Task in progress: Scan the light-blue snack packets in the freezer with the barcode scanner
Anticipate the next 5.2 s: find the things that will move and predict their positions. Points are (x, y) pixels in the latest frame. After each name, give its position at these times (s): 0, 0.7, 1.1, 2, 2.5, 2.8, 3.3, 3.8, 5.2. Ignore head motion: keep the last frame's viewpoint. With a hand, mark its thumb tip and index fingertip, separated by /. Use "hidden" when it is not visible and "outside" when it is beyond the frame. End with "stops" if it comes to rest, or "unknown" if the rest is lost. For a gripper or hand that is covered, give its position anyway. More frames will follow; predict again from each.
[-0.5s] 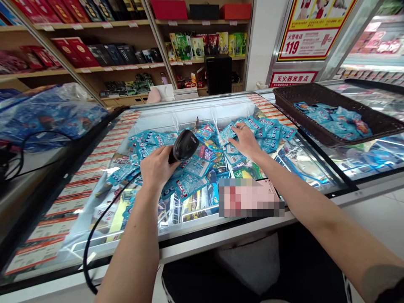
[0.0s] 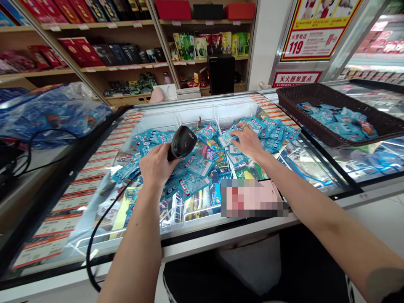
black corded barcode scanner: (182, 143) (167, 138) (166, 139) (200, 150) (205, 152) (207, 154) (207, 153) (204, 151) (164, 154)
light-blue snack packet: (200, 166) (200, 166) (200, 166) (230, 132) (228, 134) (227, 133) (232, 133) (233, 135) (223, 138)
left hand: (179, 157)/(172, 148) (169, 152)/(159, 147) (168, 152)/(159, 147) (193, 161)/(190, 150) (197, 163)/(196, 151) (198, 163)/(198, 152) (199, 163)/(198, 153) (197, 162)/(194, 152) (161, 168)/(154, 158)
right hand: (232, 140)/(231, 136) (207, 161)/(195, 151) (204, 173)/(187, 152) (236, 130)/(242, 127) (234, 131)/(240, 129) (233, 131)/(240, 129) (239, 133)/(233, 130) (237, 137)/(236, 130) (208, 177)/(206, 160)

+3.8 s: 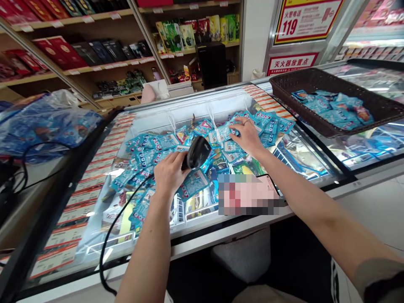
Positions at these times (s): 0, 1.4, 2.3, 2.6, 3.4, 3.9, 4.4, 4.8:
black corded barcode scanner: (198, 153) (158, 159) (193, 142) (197, 148) (202, 149) (203, 150) (178, 147) (153, 149)
light-blue snack packet: (227, 133) (216, 138) hidden hidden hidden hidden hidden hidden
light-blue snack packet: (193, 183) (193, 183) (220, 135) (219, 135) (219, 136) (219, 135) (222, 131) (219, 132)
left hand: (192, 164)/(189, 155) (157, 173)/(149, 165) (189, 155)/(183, 147) (189, 162)/(188, 151) (194, 161)/(193, 151) (195, 161)/(194, 151) (175, 159)/(169, 153) (153, 162)/(144, 156)
right hand: (231, 135)/(229, 128) (205, 179)/(201, 161) (222, 138)/(223, 133) (223, 139)/(223, 132) (224, 139)/(222, 132) (223, 140)/(222, 132) (229, 130)/(226, 128) (225, 133)/(225, 126)

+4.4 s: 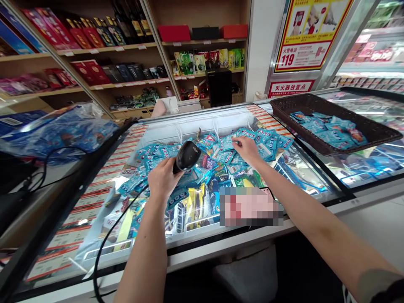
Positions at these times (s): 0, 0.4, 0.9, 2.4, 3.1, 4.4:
black corded barcode scanner: (187, 157) (164, 157) (159, 159) (185, 166) (186, 167) (173, 159)
light-blue snack packet: hidden (187, 165) (187, 165) (205, 152) (207, 151) (200, 155)
left hand: (183, 168)/(178, 161) (163, 169)/(155, 164) (158, 171)/(150, 165) (178, 178)/(176, 168) (178, 178)/(178, 168) (169, 173)/(164, 164)
right hand: (233, 144)/(230, 141) (229, 146)/(230, 140) (186, 167)/(198, 160) (209, 149)/(205, 144) (210, 147)/(207, 142) (203, 161)/(204, 146)

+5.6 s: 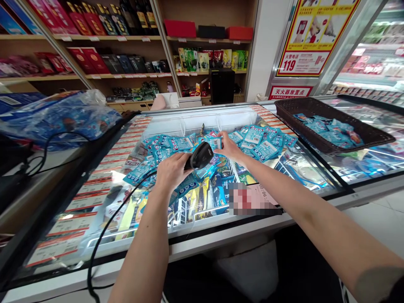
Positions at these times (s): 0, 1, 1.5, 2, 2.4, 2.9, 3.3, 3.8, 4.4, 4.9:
black corded barcode scanner: (200, 157) (178, 146) (157, 150) (154, 152) (155, 152) (164, 154) (182, 159) (190, 162) (180, 155) (175, 154)
light-blue snack packet: hidden hidden (181, 173) (181, 173) (181, 173) (201, 165) (208, 142) (209, 143) (214, 141) hidden
left hand: (193, 167)/(192, 157) (175, 158)/(168, 151) (157, 166)/(148, 157) (155, 166)/(145, 159) (156, 166)/(146, 158) (162, 169)/(154, 160) (173, 172)/(172, 160) (181, 173)/(181, 162) (174, 168)/(170, 158) (171, 168)/(165, 159)
right hand: (214, 152)/(217, 138) (222, 146)/(225, 136) (210, 148)/(210, 149) (190, 154)/(189, 148) (188, 166)/(196, 161) (198, 168)/(194, 153) (212, 140)/(215, 140) (213, 141)/(217, 141) (221, 138)/(224, 133) (207, 151)/(210, 142)

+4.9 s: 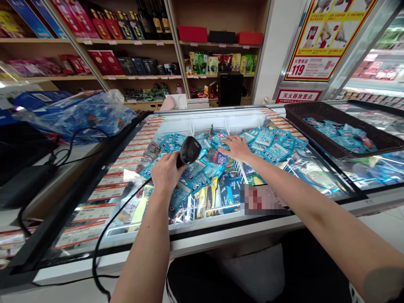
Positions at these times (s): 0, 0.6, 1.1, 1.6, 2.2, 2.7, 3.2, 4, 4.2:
black corded barcode scanner: (189, 151) (177, 148) (178, 148) (185, 150) (201, 157) (202, 158) (196, 153) (174, 149) (170, 148)
light-blue snack packet: hidden hidden (204, 152) (216, 144) (222, 137) (221, 137) (230, 138) (236, 142) (236, 142)
left hand: (185, 164)/(180, 155) (176, 161)/(168, 154) (178, 161)/(170, 155) (182, 164)/(177, 155) (193, 168)/(192, 159) (194, 169)/(193, 160) (189, 167)/(187, 156) (174, 162)/(165, 154) (171, 161)/(162, 154)
right hand: (219, 150)/(221, 141) (208, 151)/(204, 145) (204, 154)/(203, 144) (213, 141)/(219, 137) (227, 137)/(232, 136) (228, 140)/(233, 138) (236, 138)/(240, 135) (218, 152)/(220, 155) (202, 163)/(208, 162)

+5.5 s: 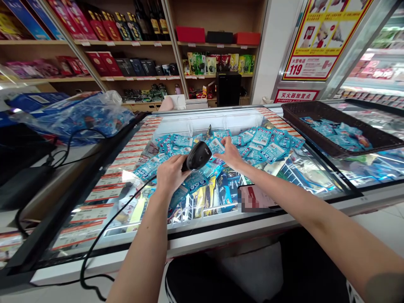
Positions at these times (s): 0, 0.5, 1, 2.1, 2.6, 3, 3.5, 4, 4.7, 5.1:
black corded barcode scanner: (198, 157) (196, 155) (185, 152) (179, 150) (180, 149) (190, 155) (198, 159) (195, 157) (171, 148) (157, 147)
light-blue snack packet: (217, 147) (218, 147) (233, 141) (244, 139) (244, 139) (244, 139) (244, 139) (244, 139) hidden hidden
light-blue snack packet: hidden hidden (193, 180) (193, 180) (194, 175) (221, 145) (219, 147) (222, 148) (236, 140) (236, 140)
left hand: (190, 168)/(188, 158) (189, 168)/(187, 158) (182, 164)/(176, 155) (178, 162)/(170, 155) (179, 163)/(171, 155) (185, 166)/(181, 157) (190, 170)/(189, 160) (187, 168)/(187, 158) (171, 161)/(162, 153) (160, 159)/(150, 155)
right hand: (214, 155)/(221, 144) (216, 152)/(222, 141) (237, 144)/(240, 134) (204, 180)/(195, 165) (200, 187)/(201, 169) (225, 154)/(225, 140) (225, 154)/(224, 141) (226, 154)/(225, 140) (222, 156)/(221, 153) (193, 191)/(184, 182)

